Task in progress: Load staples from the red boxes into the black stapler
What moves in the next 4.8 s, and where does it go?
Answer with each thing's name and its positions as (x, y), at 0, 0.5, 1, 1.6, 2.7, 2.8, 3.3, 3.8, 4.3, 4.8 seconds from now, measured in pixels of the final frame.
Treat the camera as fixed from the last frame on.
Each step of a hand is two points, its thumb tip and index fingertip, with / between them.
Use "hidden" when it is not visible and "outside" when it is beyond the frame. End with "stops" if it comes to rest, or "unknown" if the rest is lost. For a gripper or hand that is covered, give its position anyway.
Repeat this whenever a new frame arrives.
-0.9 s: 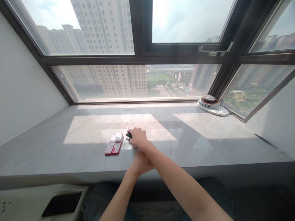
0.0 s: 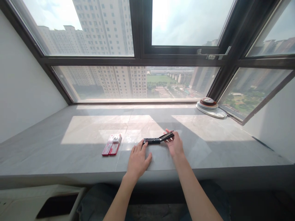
red staple box: (114, 149) (122, 152) (158, 150) (154, 152) (156, 153) stops
left hand: (150, 153)/(150, 143) (124, 156)/(123, 149) (154, 154)/(154, 142) (151, 154)/(151, 143) (147, 145)/(145, 140) (148, 147)/(147, 143) (148, 149)/(147, 145) (147, 146)/(149, 144) stops
right hand: (172, 131)/(170, 132) (174, 150)/(173, 147) (163, 147)/(165, 152) (157, 151)/(156, 152) (156, 151)/(154, 151) (154, 147)/(152, 146) (150, 145)/(148, 145) (151, 145)/(150, 143) (152, 144)/(153, 146) (150, 142)/(151, 144)

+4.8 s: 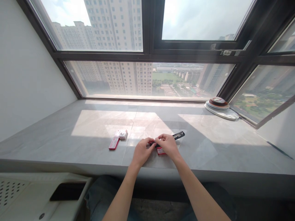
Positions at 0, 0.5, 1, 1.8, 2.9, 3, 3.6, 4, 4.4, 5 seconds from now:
red staple box: (114, 144) (114, 144) (114, 144) (114, 144) (114, 145) (121, 147) (154, 146) (164, 150) stops
red staple box: (118, 134) (118, 134) (118, 134) (118, 134) (118, 134) (118, 134) (118, 134) (118, 134) (117, 138) (162, 147)
left hand: (155, 144)/(156, 142) (155, 145)/(156, 143) (157, 147)/(156, 142) (152, 146)/(159, 142) (118, 146)/(112, 141) (125, 149)/(120, 142) (153, 153)/(154, 141) (159, 150)/(160, 137) (117, 142)/(116, 133) (165, 155)/(163, 141)
right hand: (157, 139)/(158, 141) (159, 139)/(160, 143) (175, 143)/(177, 145) (164, 141)/(165, 140) (176, 143)/(175, 140) (172, 144)/(173, 140) (172, 145)/(172, 142) (172, 146)/(168, 146) (172, 145)/(169, 147) (170, 147)/(168, 147)

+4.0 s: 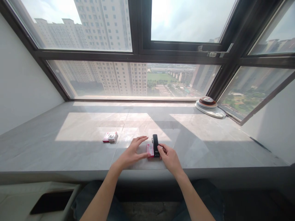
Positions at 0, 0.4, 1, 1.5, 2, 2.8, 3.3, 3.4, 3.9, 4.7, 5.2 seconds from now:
black stapler: (156, 145) (156, 145) (156, 145) (156, 145) (156, 145) (194, 134) (199, 134) stops
red staple box: (150, 154) (150, 154) (150, 154) (150, 154) (149, 155) (191, 143) (196, 143) stops
red staple box: (150, 149) (150, 149) (150, 149) (150, 149) (150, 152) (191, 141) (195, 141) stops
red staple box: (106, 138) (105, 141) (150, 148) (150, 147) (150, 147) (191, 138) (194, 137) stops
small white box: (113, 137) (113, 137) (113, 137) (129, 137) (146, 137) (173, 133) (189, 131) stops
left hand: (147, 151)/(147, 138) (105, 146)/(104, 136) (153, 156)/(151, 142) (124, 133)/(125, 130) (146, 135)/(145, 135) (186, 129)/(183, 129) (179, 135)/(177, 131) (167, 139)/(168, 138) (139, 146)/(140, 137) (140, 142)/(141, 134) (141, 141)/(140, 134)
right hand: (160, 146)/(157, 146) (160, 146)/(157, 147) (158, 147)/(157, 147) (161, 146)/(162, 141) (151, 159)/(153, 145) (192, 145)/(191, 142) (203, 141)/(211, 132) (204, 140)/(210, 134) (158, 146)/(160, 136) stops

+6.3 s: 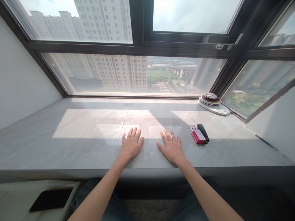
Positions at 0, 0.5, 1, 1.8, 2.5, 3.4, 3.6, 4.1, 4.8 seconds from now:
black stapler: (204, 133) (204, 133) (204, 133) (195, 131) (164, 136) (164, 139) (164, 141) (157, 139) (159, 142)
red staple box: (200, 142) (200, 142) (200, 142) (191, 140) hidden (142, 138) (145, 136) (151, 152) (150, 152)
red staple box: (200, 139) (200, 139) (200, 139) (190, 138) hidden hidden (118, 143) stops
red staple box: (199, 136) (199, 136) (199, 136) (189, 134) (143, 135) (127, 130) stops
small white box: (193, 129) (193, 129) (193, 129) (186, 128) (147, 128) stops

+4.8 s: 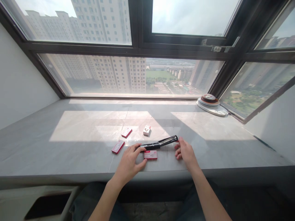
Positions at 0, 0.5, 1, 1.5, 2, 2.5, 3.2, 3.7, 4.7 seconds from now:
black stapler: (159, 144) (159, 144) (159, 144) (159, 144) (159, 144) (156, 144) (157, 143) (159, 142) (125, 142)
red staple box: (151, 155) (155, 154) (148, 156) (149, 156) (153, 155) (155, 155) (139, 154) (126, 144) hidden
small white box: (147, 130) (147, 130) (147, 130) (147, 130) (147, 130) (147, 130) (147, 130) (147, 130) (117, 135)
left hand: (145, 158)/(147, 151) (146, 160)/(145, 154) (146, 160)/(146, 152) (145, 160)/(145, 153) (147, 155)/(146, 161) (149, 152)/(148, 153) (141, 152)/(139, 153) (129, 143)/(127, 131) (120, 144)/(122, 138)
right hand: (179, 138)/(175, 144) (161, 152)/(164, 157) (146, 145)/(147, 146) (151, 156)/(150, 158) (160, 151)/(162, 157) (163, 138)/(162, 136) (156, 143)/(156, 139) (159, 142)/(158, 139) (126, 142)/(124, 140)

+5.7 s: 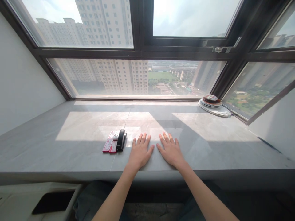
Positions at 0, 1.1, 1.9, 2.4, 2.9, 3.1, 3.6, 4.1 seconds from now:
black stapler: (121, 141) (121, 141) (121, 141) (121, 141) (121, 141) (121, 141) (121, 141) (127, 136)
left hand: (153, 146)/(152, 136) (153, 146)/(151, 136) (153, 147)/(151, 137) (154, 150)/(151, 139) (154, 145)/(152, 135) (154, 147)/(152, 137) (152, 154)/(152, 142) (148, 162)/(150, 152)

